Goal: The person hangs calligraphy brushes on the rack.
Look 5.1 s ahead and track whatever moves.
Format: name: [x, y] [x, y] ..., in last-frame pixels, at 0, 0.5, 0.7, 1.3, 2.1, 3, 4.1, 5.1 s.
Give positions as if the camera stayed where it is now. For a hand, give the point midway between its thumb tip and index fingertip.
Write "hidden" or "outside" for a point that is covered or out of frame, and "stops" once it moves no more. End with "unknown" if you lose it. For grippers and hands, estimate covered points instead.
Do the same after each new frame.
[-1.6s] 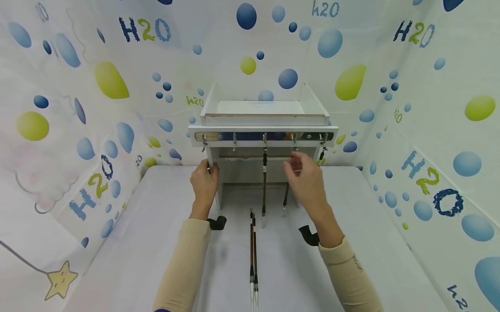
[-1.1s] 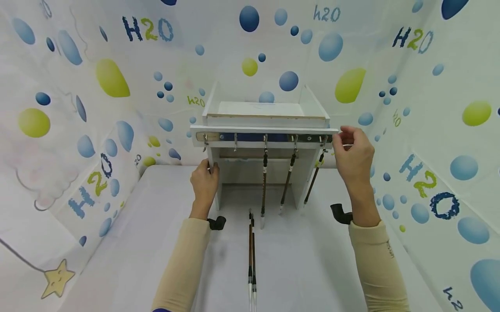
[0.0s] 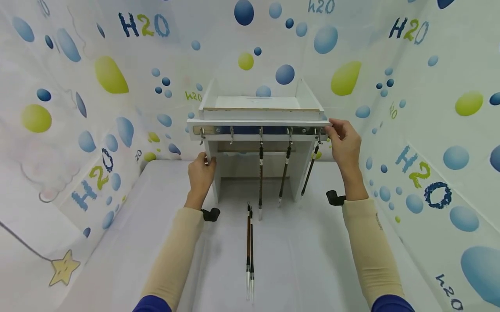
brown calligraphy brush with white tip: [248, 249] [248, 249] [248, 249] [248, 249] [250, 247] [248, 240] [238, 206] [232, 193]
left hand: [206, 156] [205, 165] [210, 178] [241, 221] [244, 226] [241, 220] [233, 187] [227, 175]

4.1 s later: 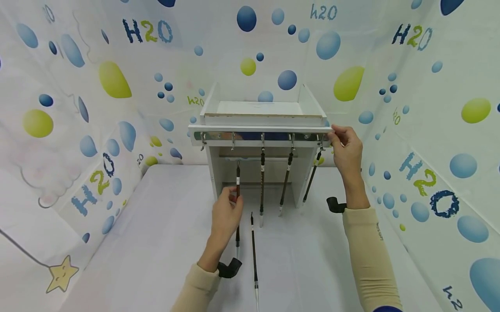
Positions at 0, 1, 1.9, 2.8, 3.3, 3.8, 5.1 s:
brown calligraphy brush with white tip: [238, 212] [233, 199] [233, 194] [235, 179] stops
left hand: [233, 192] [228, 181] [228, 182] [231, 177] [232, 180] [229, 187] [247, 231]

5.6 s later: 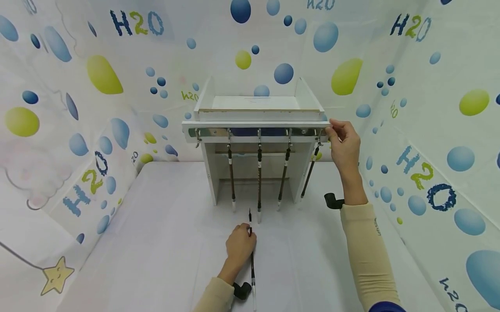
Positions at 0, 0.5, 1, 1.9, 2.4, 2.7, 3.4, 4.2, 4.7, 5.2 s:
dark brown calligraphy brush with white tip: [252, 257] [251, 256] [248, 250] [233, 231] [220, 212] [213, 202] [206, 197] [203, 196] [203, 190] [204, 182]
left hand: [245, 231] [244, 232] [241, 226] [229, 204] [212, 186] [205, 182] [196, 177] [194, 174] stops

